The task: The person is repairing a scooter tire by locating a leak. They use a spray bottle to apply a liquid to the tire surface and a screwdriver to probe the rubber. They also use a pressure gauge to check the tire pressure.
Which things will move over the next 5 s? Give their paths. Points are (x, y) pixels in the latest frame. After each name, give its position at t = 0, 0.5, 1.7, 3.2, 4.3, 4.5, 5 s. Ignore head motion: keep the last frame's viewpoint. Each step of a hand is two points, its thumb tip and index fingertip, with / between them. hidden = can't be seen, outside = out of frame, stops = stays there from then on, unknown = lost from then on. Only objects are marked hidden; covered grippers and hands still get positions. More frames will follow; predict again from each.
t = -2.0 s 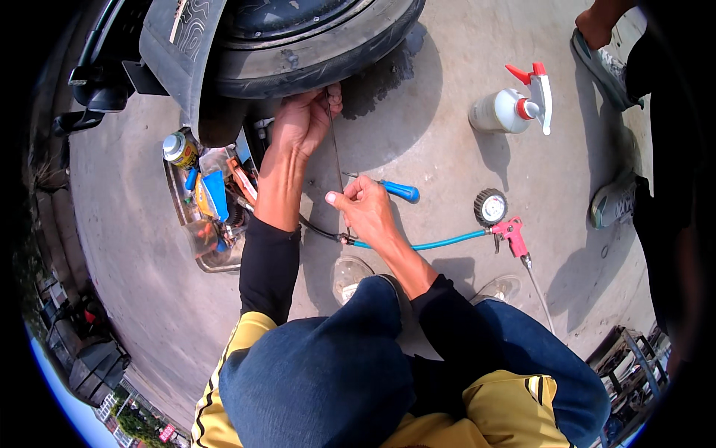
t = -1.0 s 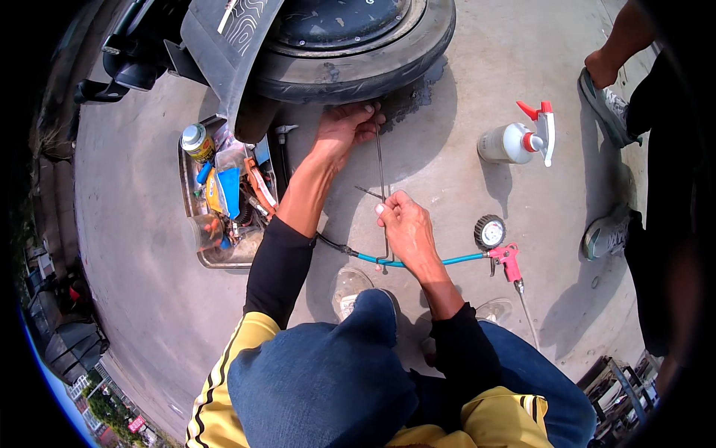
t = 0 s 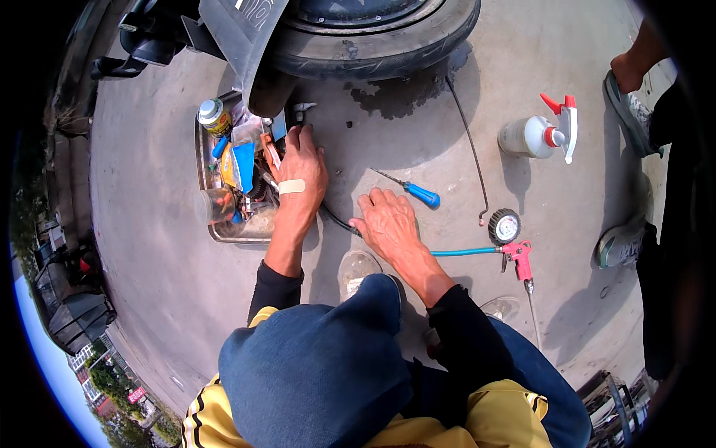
pink tire inflator with gauge and hose: (434, 253) (451, 259) (437, 279) (462, 233) (464, 225) (465, 224) (486, 153)
left hand: (313, 150)/(306, 123) (320, 118)/(321, 108) (357, 51)/(379, 43) (350, 70)/(361, 60) (355, 64)/(368, 53) stops
right hand: (356, 222)/(366, 207) (348, 201)/(361, 178) (446, 107)/(441, 99) (428, 80)/(429, 72) (436, 73)/(440, 70) (429, 76)/(435, 66) (370, 89)/(392, 56)

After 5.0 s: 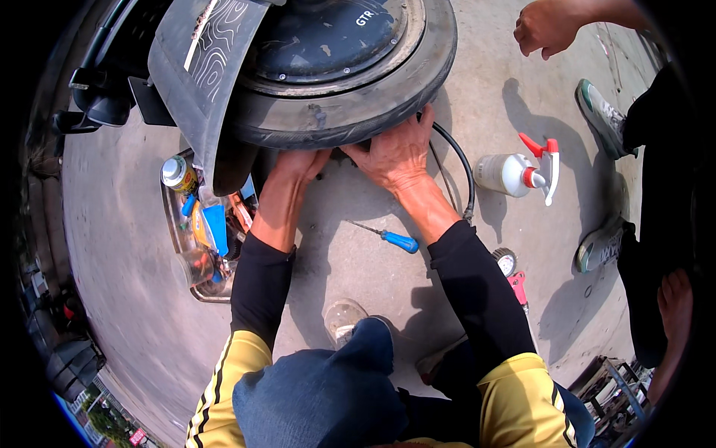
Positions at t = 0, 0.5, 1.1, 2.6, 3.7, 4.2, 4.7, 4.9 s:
pink tire inflator with gauge and hose: (468, 218) (452, 290) (452, 293) (397, 308) (395, 283) (398, 263) (400, 259) (403, 258)
scooter wheel with black tire: (333, 45) (334, 44) (328, 59) (337, 28) (337, 24) (325, 27) (333, 28) (338, 30)
left hand: (319, 107)/(329, 92) (322, 104)/(330, 92) (330, 141)/(324, 109) (366, 121)/(345, 66) (365, 125)/(359, 63) (347, 121)/(336, 67) (368, 119)/(349, 69) (372, 121)/(357, 70)
right hand: (338, 138)/(359, 99) (358, 130)/(366, 98) (397, 165)/(397, 123) (462, 330)/(484, 307) (463, 319)/(451, 309) (451, 306)/(452, 302) stops

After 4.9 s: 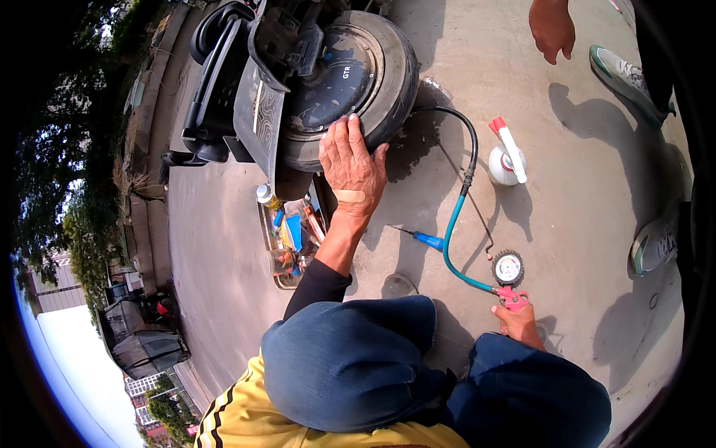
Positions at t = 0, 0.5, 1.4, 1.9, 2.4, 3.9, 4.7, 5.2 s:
pink tire inflator with gauge and hose: (449, 263) (451, 264) (454, 265) (453, 265) (453, 264) (453, 265) (449, 264) (426, 288)
left hand: (382, 147)/(352, 115) (383, 148)/(353, 115) (384, 147)/(353, 115) (384, 147)/(353, 115) (385, 147)/(354, 115) (385, 147)/(354, 115) (392, 144)/(368, 107) (333, 171)/(326, 137)
right hand: (494, 310)/(498, 309) (496, 308)/(503, 315) (496, 308)/(503, 313) (496, 308)/(504, 314) (496, 307)/(504, 312) (496, 308)/(504, 312) (494, 309)/(500, 311) (493, 324)/(499, 320)

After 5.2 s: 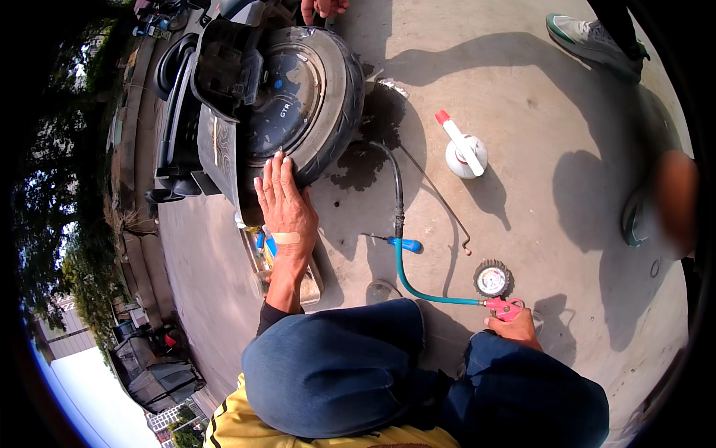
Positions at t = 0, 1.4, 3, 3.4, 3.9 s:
pink tire inflator with gauge and hose: (414, 292) (413, 290) (413, 270) stops
scooter wheel with black tire: (294, 104) (303, 94) (306, 101) (310, 101) (317, 101)
left hand: (300, 190)/(285, 157) (317, 166)/(297, 129) (303, 191)/(290, 149) (317, 188)/(293, 147) (369, 140)/(329, 100)
right hand: (487, 321)/(494, 316) (496, 300)/(502, 297) (490, 277)/(495, 271) stops

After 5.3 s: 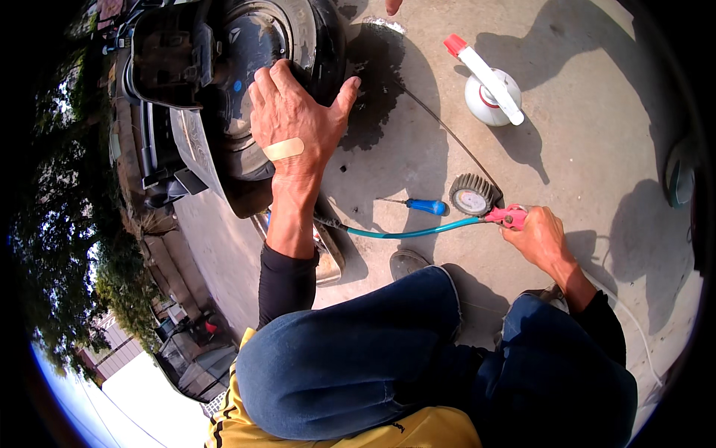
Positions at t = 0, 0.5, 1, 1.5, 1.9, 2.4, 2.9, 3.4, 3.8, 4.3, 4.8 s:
white spray bottle with red nozzle: (493, 95) (493, 95) (493, 95) (424, 116) (414, 108) (417, 111) (415, 120) (409, 117) (416, 116) (440, 118) (511, 47)
left hand: (343, 81)/(285, 67) (338, 74)/(288, 71) (348, 86)/(292, 64) (337, 96)/(280, 69) (341, 93)/(277, 72) (338, 94)/(279, 71) (327, 85)/(279, 77) (316, 111)/(276, 75) (319, 102)/(276, 73) stops
right hand: (507, 227)/(515, 220) (505, 229)/(522, 226) (482, 127)/(509, 46) (404, 128)/(414, 107) (388, 125)/(395, 96) (390, 131)/(388, 91) (389, 134)/(389, 95) (386, 130)/(393, 103) (391, 131)/(400, 102) (403, 128)/(410, 87) (494, 61)/(511, 12)

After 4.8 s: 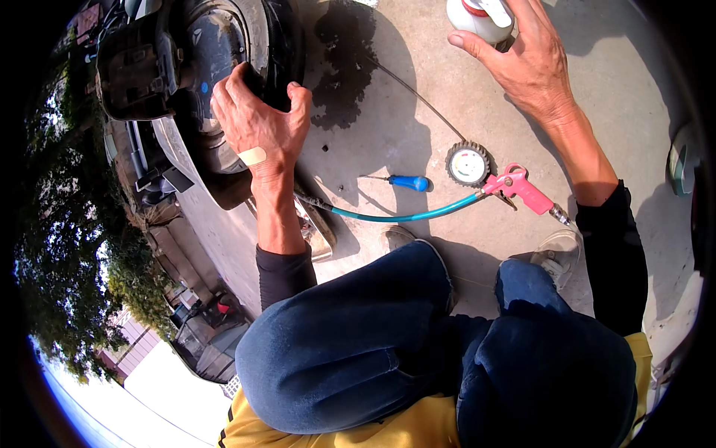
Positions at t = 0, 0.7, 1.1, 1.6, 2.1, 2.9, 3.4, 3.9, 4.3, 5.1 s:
blue-handled screwdriver: (399, 180) (399, 180) (391, 176) (349, 88) (343, 103) (356, 93) (346, 125) (345, 102) (351, 97) (349, 93)
left hand: (288, 85)/(242, 66) (289, 86)/(243, 67) (292, 85)/(245, 65) (284, 89)/(244, 67) (282, 91)/(245, 67) (276, 93)/(244, 67) (276, 93)/(244, 67) (279, 92)/(243, 68) (281, 86)/(244, 66) (280, 85)/(243, 66)
right hand: (466, 32)/outside (428, 120)/(424, 111) (408, 182)/(398, 169) (358, 106)/(344, 69) (362, 123)/(340, 87) (361, 119)/(345, 83) (362, 134)/(345, 104) (358, 120)/(345, 92) (362, 113)/(346, 82) (349, 104)/(339, 82)

